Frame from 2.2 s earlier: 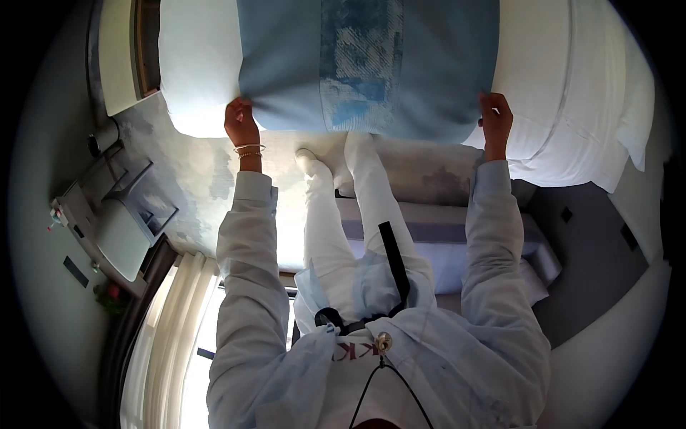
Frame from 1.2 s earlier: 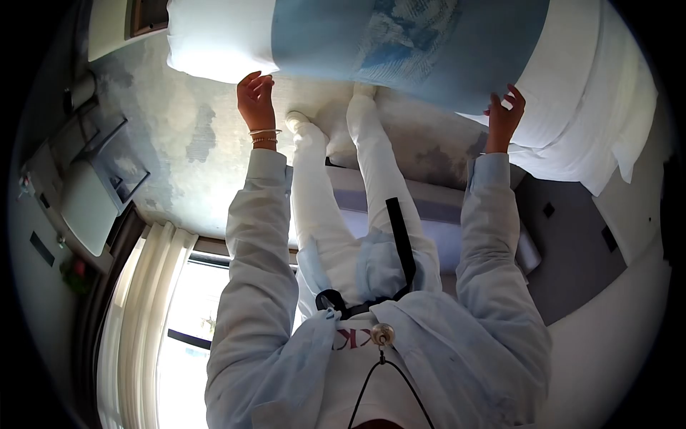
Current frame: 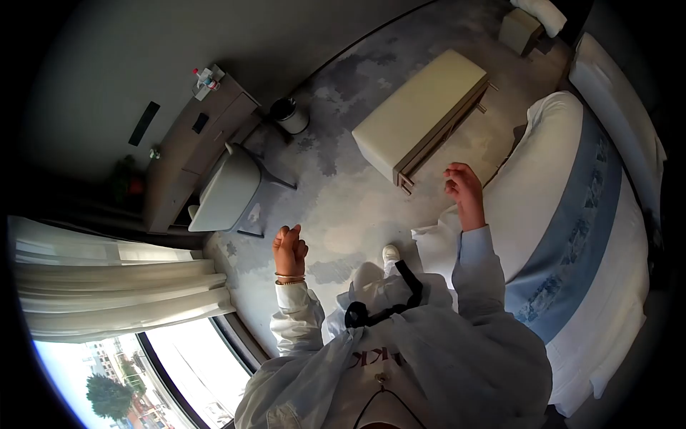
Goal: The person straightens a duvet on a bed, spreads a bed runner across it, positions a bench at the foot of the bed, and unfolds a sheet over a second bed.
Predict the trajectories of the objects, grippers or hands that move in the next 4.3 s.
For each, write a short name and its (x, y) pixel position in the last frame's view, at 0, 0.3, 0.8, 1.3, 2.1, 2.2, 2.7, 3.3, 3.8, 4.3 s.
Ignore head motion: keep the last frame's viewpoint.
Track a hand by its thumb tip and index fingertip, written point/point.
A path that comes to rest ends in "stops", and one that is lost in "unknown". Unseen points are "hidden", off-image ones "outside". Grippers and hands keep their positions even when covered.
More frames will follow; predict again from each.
blue patterned bed runner: (581, 225) (581, 225) (581, 225) (581, 225) (581, 225) (581, 225) (581, 225) (581, 225) (567, 197) (581, 180)
left hand: (298, 230)/(285, 246) (307, 162)/(296, 174) (421, 48)/(409, 49) (495, 24)/(489, 23) (568, 29)/(563, 24) (577, 33)/(573, 29) (608, 74)/(607, 70) (627, 128)/(627, 132) (613, 158)/(615, 166) (623, 161)/(622, 162)
right hand: (453, 171)/(450, 168) (444, 130)/(440, 129) (523, 116)/(522, 114) (565, 61)/(563, 59) (608, 79)/(609, 79) (611, 93)/(612, 94) (619, 102)/(619, 105) (593, 97)/(589, 100) (574, 108)/(567, 104) (581, 104)/(577, 100)

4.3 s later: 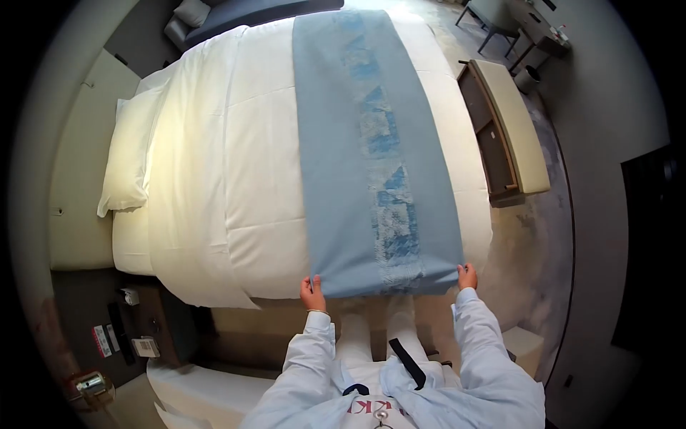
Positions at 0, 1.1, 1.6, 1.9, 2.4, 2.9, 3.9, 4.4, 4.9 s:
white duvet: (295, 161) (295, 161) (279, 186) (270, 202) (272, 204) (289, 222) (266, 239) (430, 169) (430, 169)
left hand: (321, 278)/(318, 280) (259, 345)/(257, 345) (176, 297)/(162, 289) (169, 298)/(169, 292) (177, 299)/(179, 297) (188, 318)/(190, 319) (246, 305)/(247, 305) (286, 303)/(287, 301) (439, 319)/(438, 320)
right hand: (458, 267)/(464, 266) (348, 306)/(344, 302) (225, 292)/(241, 284) (215, 293)/(221, 290) (219, 297)/(227, 295) (271, 297)/(270, 301) (292, 303)/(292, 300) (362, 315)/(360, 314) (497, 370)/(492, 365)

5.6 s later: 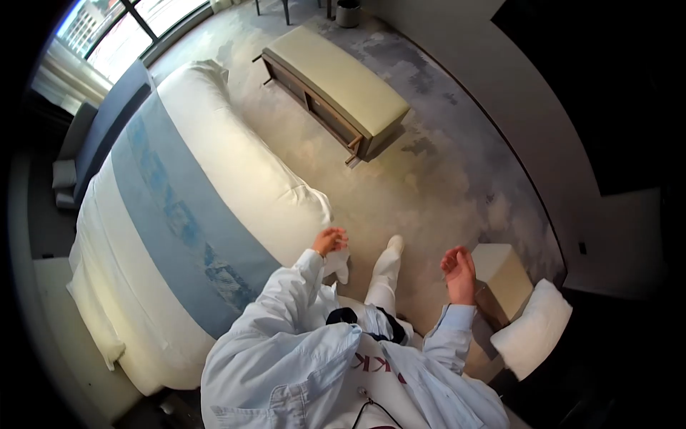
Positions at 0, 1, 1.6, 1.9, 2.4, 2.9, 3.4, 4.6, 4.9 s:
cream upholstered bench: (334, 91) (334, 91) (368, 110) (371, 117) (362, 132) (346, 138) (276, 128) stops
left hand: (338, 234)/(343, 232) (353, 155)/(343, 151) (357, 146)/(351, 141) (358, 148)/(355, 150) (339, 171)/(337, 172) (332, 201)/(324, 198) (319, 221)/(311, 224) (331, 153)/(328, 153) (320, 61)/(318, 62)
right hand: (460, 254)/(457, 249) (396, 85)/(394, 87) (397, 101)/(403, 96) (395, 91)/(395, 98) (380, 97)/(379, 103) (353, 111)/(356, 107) (320, 156)/(320, 139) (350, 85)/(343, 88) (349, 18)/(342, 20)

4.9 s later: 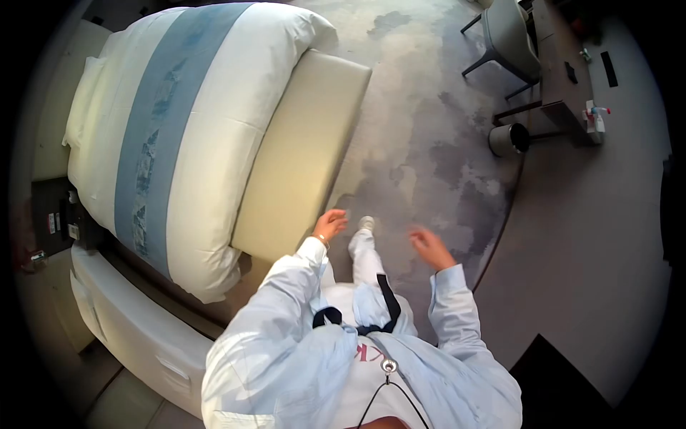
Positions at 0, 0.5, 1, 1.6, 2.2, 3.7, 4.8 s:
white duvet: (171, 134) (171, 134) (171, 134) (256, 48) (187, 137) stops
left hand: (341, 219)/(343, 213) (341, 146)/(341, 141) (311, 67)/(304, 61) (292, 73)/(286, 78) (318, 64)/(305, 61) (363, 229)/(360, 231) (281, 334)/(280, 333)
right hand: (414, 241)/(411, 229) (417, 127)/(410, 109) (343, 42)/(341, 23) (315, 18)/(311, 18) (356, 25)/(355, 25) (300, 132)/(296, 139) (251, 304)/(250, 308)

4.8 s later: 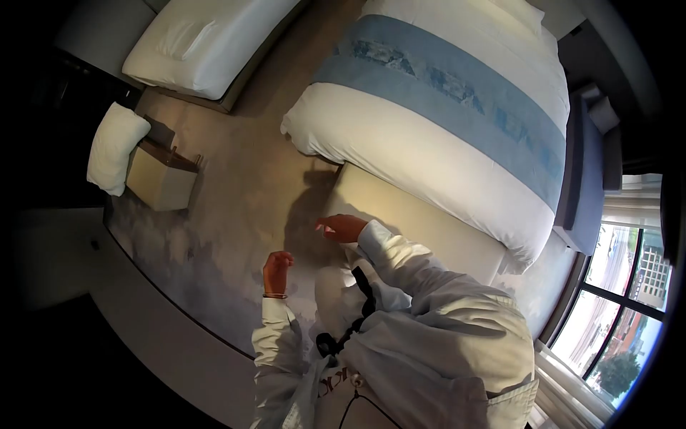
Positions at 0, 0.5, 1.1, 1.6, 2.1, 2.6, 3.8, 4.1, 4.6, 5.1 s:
white duvet: (450, 107) (450, 107) (371, 121) (385, 122) (451, 57) stops
white folded sheet: (193, 34) (193, 34) (193, 34) (193, 34) (193, 34) (193, 34) (193, 34) (193, 34) (194, 44) (168, 33)
left hand: (288, 259)/(288, 255) (272, 195)/(265, 178) (297, 137)/(290, 115) (283, 133)/(281, 133) (254, 170)/(246, 168) (188, 147)/(181, 157) (150, 45)/(144, 52) (152, 42)/(146, 48) (148, 49)/(142, 52) (141, 36)/(148, 44)
right hand: (329, 233)/(321, 226) (341, 201)/(340, 194) (297, 213)/(300, 208) (300, 187)/(302, 182) (276, 131)/(275, 126) (208, 99)/(207, 104) (195, 12)/(196, 13) (184, 10)/(186, 12) (199, 34)/(210, 35) (146, 47)/(147, 44)

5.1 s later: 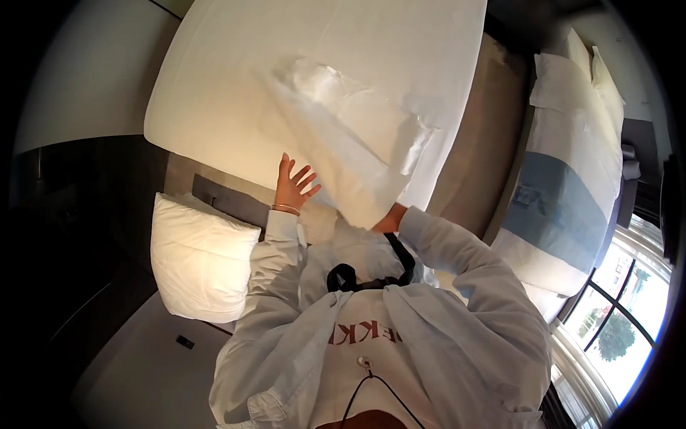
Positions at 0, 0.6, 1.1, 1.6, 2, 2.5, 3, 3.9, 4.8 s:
white folded sheet: (348, 139) (334, 161) (327, 150) (351, 129) (370, 126) (393, 107) (416, 103) (372, 141) (375, 156)
left hand: (285, 155)/(296, 161) (292, 202)/(292, 202) (282, 166)/(282, 169) (290, 168)/(287, 158) (325, 194)/(325, 188) (413, 186)/(409, 182) (398, 185)/(387, 175) (370, 241)/(362, 235) (435, 212)/(429, 212)
right hand: (356, 218)/(349, 205) (412, 194)/(416, 195) (393, 144)/(395, 144) (454, 107)/(455, 104) (440, 155)/(445, 151) (441, 116)/(443, 122) (392, 145)/(391, 133) (409, 151)/(401, 145) (390, 126)/(376, 123)

